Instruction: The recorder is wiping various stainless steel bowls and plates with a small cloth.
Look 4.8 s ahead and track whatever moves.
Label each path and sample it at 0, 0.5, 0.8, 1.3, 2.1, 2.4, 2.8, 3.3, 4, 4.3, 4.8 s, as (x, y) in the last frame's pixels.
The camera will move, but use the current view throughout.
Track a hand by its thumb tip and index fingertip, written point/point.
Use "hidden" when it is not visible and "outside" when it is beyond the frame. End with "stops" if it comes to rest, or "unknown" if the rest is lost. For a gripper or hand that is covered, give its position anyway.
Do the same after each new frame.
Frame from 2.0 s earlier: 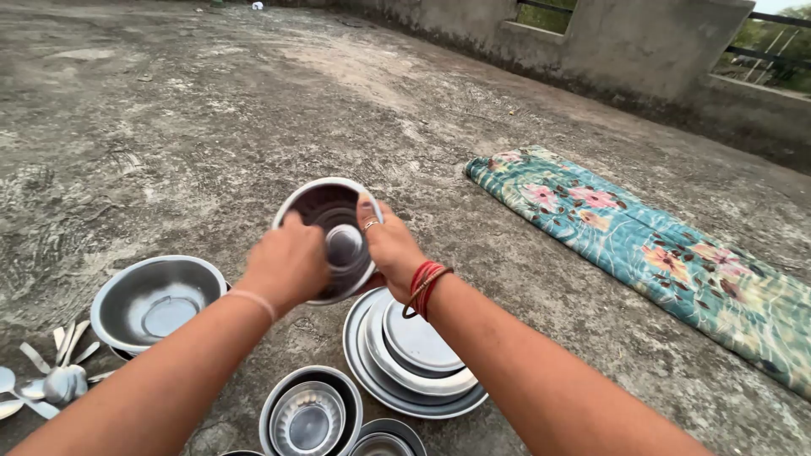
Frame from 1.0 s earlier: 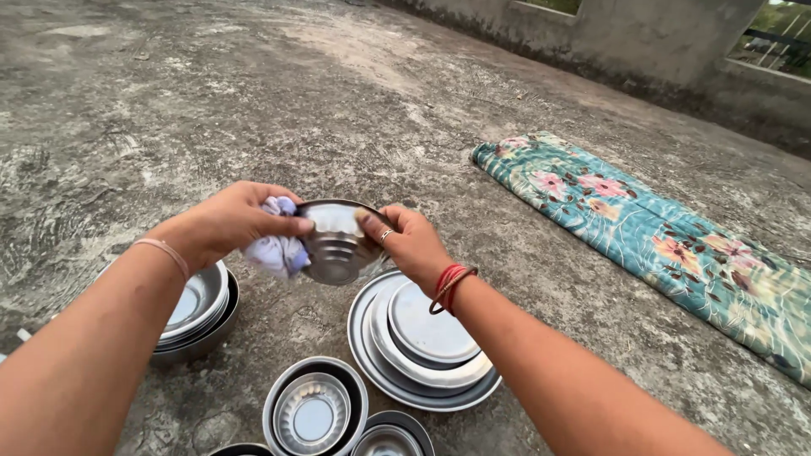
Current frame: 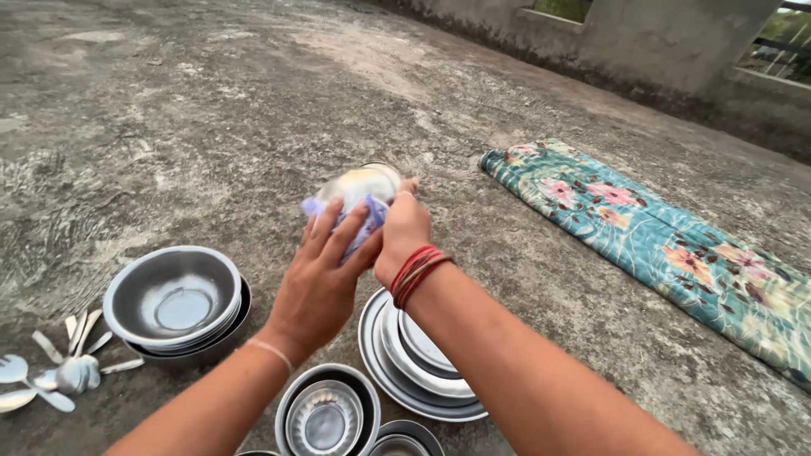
small ribbed steel bowl: (361, 195) (268, 232) (198, 258) (150, 287) hidden hidden hidden (170, 299) stops
small white and purple cloth: (355, 215) (204, 246) (109, 307) (262, 316) (436, 325) (439, 331) (438, 330) (456, 296) (413, 219) (467, 203) (452, 266)
small flat steel plate: (428, 334) (428, 334) (428, 334) (428, 334) (428, 334) (428, 334) (437, 314) (442, 287) (456, 237) (405, 254) (439, 243)
left hand: (354, 261)/(384, 225) (201, 193)/(186, 222) (130, 258)/(107, 259) (214, 274)/(203, 273) (434, 341)/(430, 308) (435, 346)/(426, 325) (430, 342)/(426, 325) (461, 311)/(450, 288) (420, 244)/(418, 212) (468, 249)/(474, 204) (469, 293)/(455, 264)
right hand: (414, 180)/(374, 190) (258, 229)/(266, 225) (182, 293)/(165, 285) (304, 341)/(306, 294) (442, 361)/(457, 319) (449, 350)/(471, 321) (466, 328)/(477, 334) (484, 288)/(483, 289) (524, 206)/(505, 217) (490, 206)/(475, 236) (500, 211)/(487, 238)

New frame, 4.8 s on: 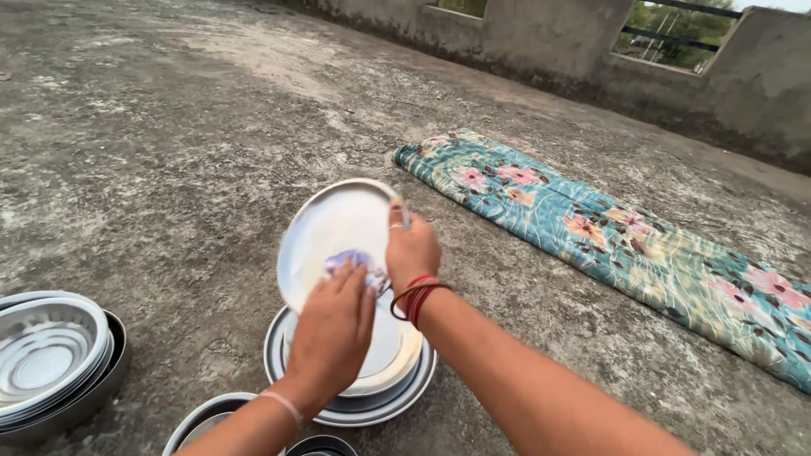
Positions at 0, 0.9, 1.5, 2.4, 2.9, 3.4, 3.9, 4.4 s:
small white and purple cloth: (351, 265) (364, 317) (370, 281) (375, 250) (378, 252) (375, 258) (364, 251) (366, 253)
small flat steel plate: (340, 243) (351, 275) (363, 254) (395, 232) (399, 213) stops
left hand: (369, 289)/(356, 262) (349, 319)/(362, 303) (348, 290)/(354, 287) (383, 282)/(391, 253) (397, 279)/(392, 258) (392, 267)/(388, 273) (388, 265)/(390, 258) (381, 267)/(382, 254)
right hand: (395, 204)/(389, 231) (408, 270)/(402, 289) (395, 268)/(389, 269) (392, 258)/(430, 242) (397, 262)/(394, 246) (395, 272)/(392, 241) (386, 258)/(401, 233) (387, 269)/(384, 248)

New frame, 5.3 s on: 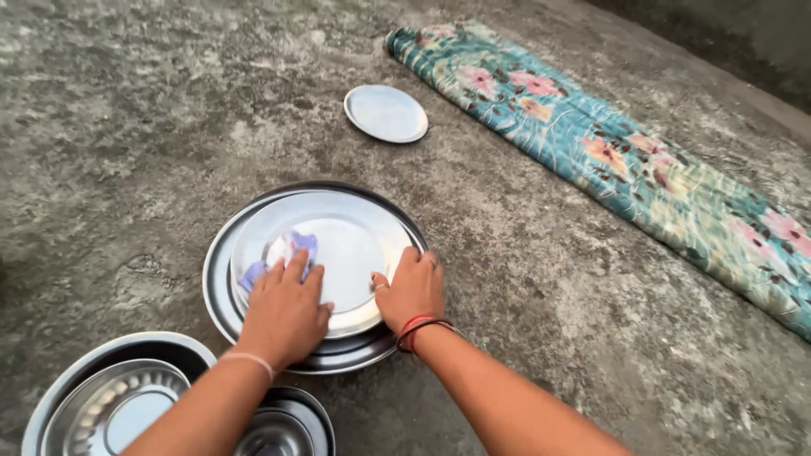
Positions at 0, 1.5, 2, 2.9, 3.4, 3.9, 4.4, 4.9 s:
small white and purple cloth: (289, 253) (371, 71) (327, 207) (390, 224) (255, 102) (229, 111) outside outside
large wide-rimmed steel plate: (326, 262) (210, 172) (329, 129) (327, 143) (274, 192) (305, 156) (272, 180) (252, 179)
left hand: (327, 307)/(320, 264) (410, 156)/(361, 17) (347, 237)/(289, 167) (395, 252)/(389, 199) (270, 124)/(218, 56) (273, 151)/(275, 119) (202, 20)/outside (292, 14)/outside
right hand: (374, 277)/(407, 260) outside/(344, 83) (498, 31)/(459, 112) (469, 45)/(426, 114) (411, 104)/(383, 130) (399, 65)/(369, 115) (376, 40)/(352, 80) outside/(344, 61)

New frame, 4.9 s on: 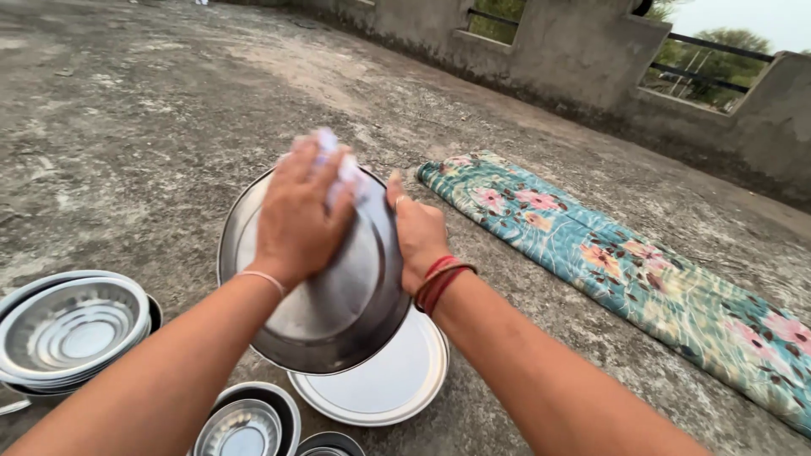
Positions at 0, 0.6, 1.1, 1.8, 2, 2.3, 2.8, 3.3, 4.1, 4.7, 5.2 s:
small white and purple cloth: (337, 166) (384, 219) (280, 209) (310, 164) (292, 202) (362, 215) (280, 187) (350, 181) (247, 219) (349, 196) (369, 259)
large wide-rimmed steel plate: (317, 266) (327, 232) (340, 230) (325, 254) (344, 224) (322, 229) (337, 212) (320, 270) (344, 219) (300, 251) (340, 222)
left hand: (354, 193)/(346, 152) (398, 278)/(403, 222) (292, 213)/(270, 192) (322, 175)/(297, 145) (306, 214)/(277, 179) (384, 265)/(386, 213) (292, 196)/(263, 164) (365, 201)/(355, 156) (262, 210)/(258, 216) (370, 227)/(365, 177) (366, 266)/(352, 215)
right hand: (395, 177)/(378, 204) (416, 181)/(393, 188) (419, 182)/(411, 187) (392, 173)/(383, 206) (423, 172)/(406, 182) (411, 184)/(390, 191) (425, 162)/(401, 181) (382, 163)/(363, 213) (423, 215)/(409, 217) (372, 203)/(353, 195) (419, 174)/(399, 190)

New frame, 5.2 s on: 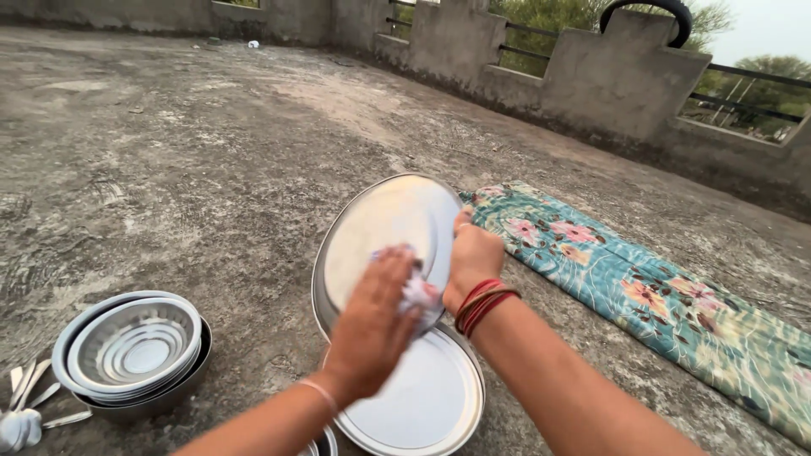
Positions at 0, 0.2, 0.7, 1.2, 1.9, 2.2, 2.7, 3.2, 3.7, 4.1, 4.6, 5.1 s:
small white and purple cloth: (417, 291) (408, 223) (283, 246) (282, 229) (432, 259) (346, 202) (428, 208) (417, 278) (328, 254) (397, 223) (362, 215) (329, 209)
large wide-rimmed steel plate: (387, 253) (361, 300) (363, 276) (362, 243) (345, 274) (362, 267) (361, 284) (368, 269) (370, 269) (330, 300) (374, 264) (337, 298)
left hand: (414, 298)/(401, 248) (420, 235)/(409, 189) (287, 239)/(270, 266) (285, 219)/(285, 214) (431, 290)/(432, 237) (357, 208)/(318, 174) (423, 234)/(416, 183) (412, 300)/(413, 261) (331, 273)/(317, 243) (412, 252)/(416, 211) (365, 308)/(344, 279) (331, 223)/(319, 189)
right hand: (464, 209)/(443, 224) (427, 210)/(409, 239) (446, 226)/(428, 238) (438, 243)/(441, 221) (453, 211)/(426, 244) (466, 214)/(434, 230) (445, 221)/(431, 256) (464, 238)/(434, 246) (455, 224)/(426, 235) (438, 224)/(412, 245) (469, 230)/(444, 248) (425, 234)/(407, 257)

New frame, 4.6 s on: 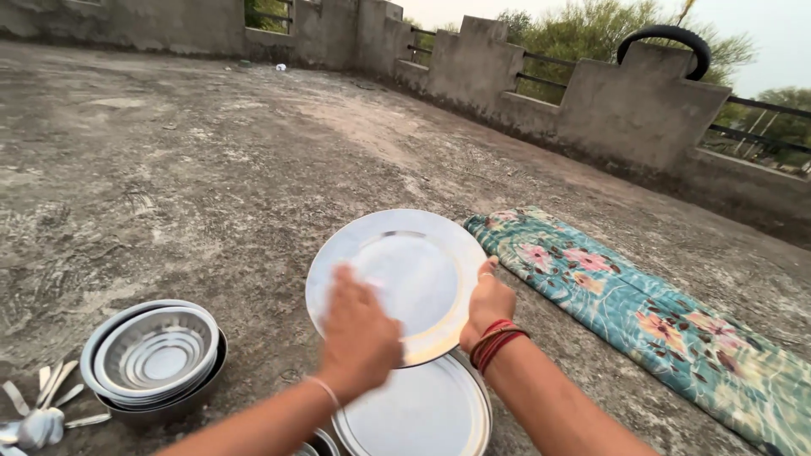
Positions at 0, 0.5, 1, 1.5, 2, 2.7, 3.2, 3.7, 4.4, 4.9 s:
small white and purple cloth: (392, 238) (362, 230) (421, 255) (379, 312) (338, 247) (374, 216) (448, 224) (424, 267) (359, 248) (413, 294)
large wide-rimmed steel plate: (399, 285) (365, 315) (345, 300) (370, 284) (368, 319) (390, 278) (364, 278) (382, 251) (401, 260) (405, 247)
left hand: (391, 326)/(371, 298) (363, 244)/(353, 212) (430, 284)/(437, 249) (411, 332)/(390, 292) (373, 265)/(348, 225) (391, 252)/(405, 225) (439, 260)/(458, 231) (420, 310)/(418, 264) (370, 252)/(346, 225) (390, 229)/(427, 242)
right hand: (493, 257)/(467, 272) (451, 259)/(432, 280) (447, 252)/(424, 260) (463, 254)/(438, 267) (452, 265)/(435, 279) (458, 254)/(450, 263) (477, 231)/(422, 239) (474, 245)/(441, 233) (477, 231)/(470, 239) (426, 274)/(429, 260)

